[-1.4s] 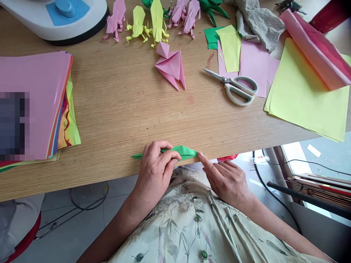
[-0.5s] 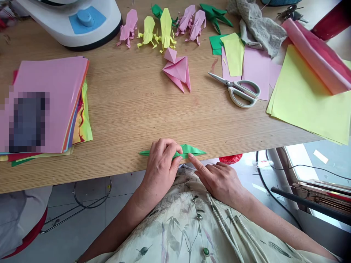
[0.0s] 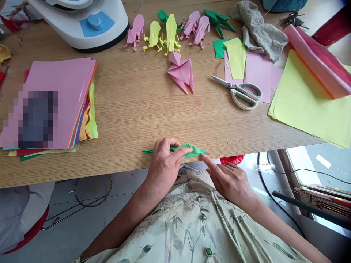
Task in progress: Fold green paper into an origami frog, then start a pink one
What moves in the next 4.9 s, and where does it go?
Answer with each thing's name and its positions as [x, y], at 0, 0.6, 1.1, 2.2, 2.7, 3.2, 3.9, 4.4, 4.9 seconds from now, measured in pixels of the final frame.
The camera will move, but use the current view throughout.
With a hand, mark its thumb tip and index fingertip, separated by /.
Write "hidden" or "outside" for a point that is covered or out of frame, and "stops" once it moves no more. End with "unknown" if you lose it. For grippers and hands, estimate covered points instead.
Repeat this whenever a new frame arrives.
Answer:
long folded green origami paper: [178, 150] [177, 151] [177, 152] [177, 152] [182, 155] [178, 151] [185, 151] [185, 143] [187, 142]
left hand: [180, 154]/[192, 150] [180, 154]/[191, 149] [175, 157]/[191, 149] [177, 157]/[191, 145] [177, 160]/[197, 154] [170, 152]/[179, 145] [174, 155]/[187, 150] [175, 155]/[181, 147] [174, 154]/[181, 150]
right hand: [211, 169]/[205, 154] [201, 170]/[189, 155] [210, 168]/[198, 155] [217, 164]/[206, 152] [214, 163]/[211, 159] [193, 183]/[185, 172] [199, 158]/[192, 148] [201, 150]/[192, 142] [190, 154]/[186, 153]

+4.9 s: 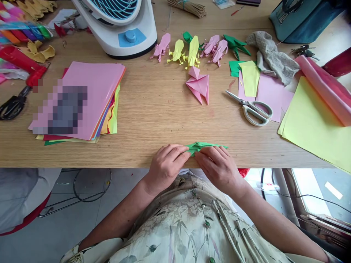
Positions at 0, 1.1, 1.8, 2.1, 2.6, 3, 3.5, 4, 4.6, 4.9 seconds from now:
left hand: [185, 157]/[192, 155] [171, 154]/[172, 157] [175, 155]/[175, 157] [175, 154]/[174, 158] [170, 153]/[171, 157] [168, 154]/[172, 157] [171, 153]/[171, 158] [171, 154]/[170, 157] [182, 167]/[192, 156] [183, 167]/[191, 155]
right hand: [200, 159]/[196, 158] [195, 155]/[194, 158] [196, 155]/[194, 156] [196, 155]/[194, 157] [196, 153]/[197, 157] [191, 152]/[196, 157] [191, 153]/[196, 157] [190, 152]/[196, 157] [194, 155]/[196, 158] [208, 158]/[199, 158]

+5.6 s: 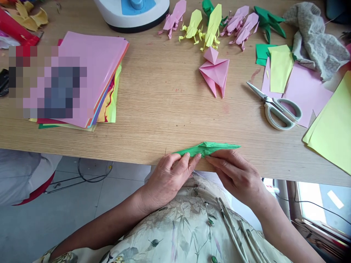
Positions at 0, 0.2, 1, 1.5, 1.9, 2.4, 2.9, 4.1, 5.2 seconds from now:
left hand: [191, 172]/[199, 156] [192, 172]/[199, 155] [188, 170]/[195, 156] [179, 173]/[183, 158] [180, 172]/[185, 156] [177, 173]/[179, 157] [178, 173]/[182, 157] [167, 172]/[172, 158] [180, 170]/[189, 157]
right hand: [217, 166]/[207, 160] [218, 166]/[207, 161] [214, 170]/[203, 162] [210, 170]/[199, 159] stops

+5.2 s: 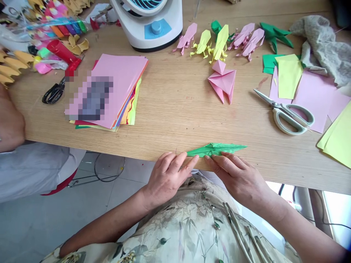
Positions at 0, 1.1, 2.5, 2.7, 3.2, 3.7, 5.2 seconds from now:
long folded green origami paper: [212, 150] [213, 150] [239, 135] [238, 135] [230, 123] [225, 104] [220, 105]
left hand: [189, 170]/[198, 157] [185, 166]/[190, 159] [238, 144]/[228, 141] [245, 151]/[228, 143] [243, 127]/[230, 123] [236, 108]/[223, 111] [228, 112]/[223, 116]
right hand: [219, 170]/[207, 160] [219, 173]/[207, 160] [249, 150]/[237, 151] [239, 145]/[238, 153] [235, 128]/[236, 137] [218, 124]/[227, 135] [232, 103]/[230, 108]

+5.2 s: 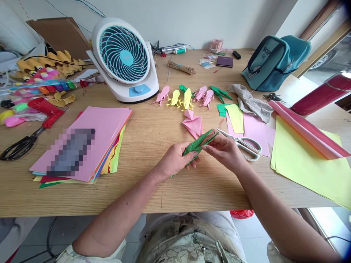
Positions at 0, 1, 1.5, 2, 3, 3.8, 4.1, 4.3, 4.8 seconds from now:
right hand: [202, 148]/[203, 149] [203, 154]/[200, 152] [201, 148]/[200, 149] [205, 146]/[209, 150] [206, 146]/[208, 150] [204, 148]/[206, 148] [202, 154]/[199, 152] [203, 153]/[201, 153] [204, 152]/[206, 156]

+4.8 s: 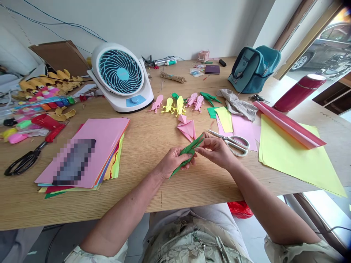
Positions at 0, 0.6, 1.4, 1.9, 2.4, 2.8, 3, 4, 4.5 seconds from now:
long folded green origami paper: [189, 151] [190, 155] [188, 148] [188, 147] [187, 146] [184, 144] [187, 144] [185, 145] [193, 152]
left hand: [196, 155]/[195, 157] [197, 159]/[198, 161] [190, 150]/[190, 153] [194, 152]/[192, 155] [195, 151]/[192, 154] [191, 147]/[188, 152] [192, 149]/[190, 153] [193, 151]/[188, 151] [199, 162]/[194, 160]
right hand: [194, 150]/[198, 154] [199, 157]/[196, 159] [195, 148]/[195, 148] [194, 149]/[196, 152] [195, 149]/[198, 152] [196, 146]/[196, 149] [197, 148]/[201, 153] [192, 149]/[195, 151] [203, 164]/[203, 163]

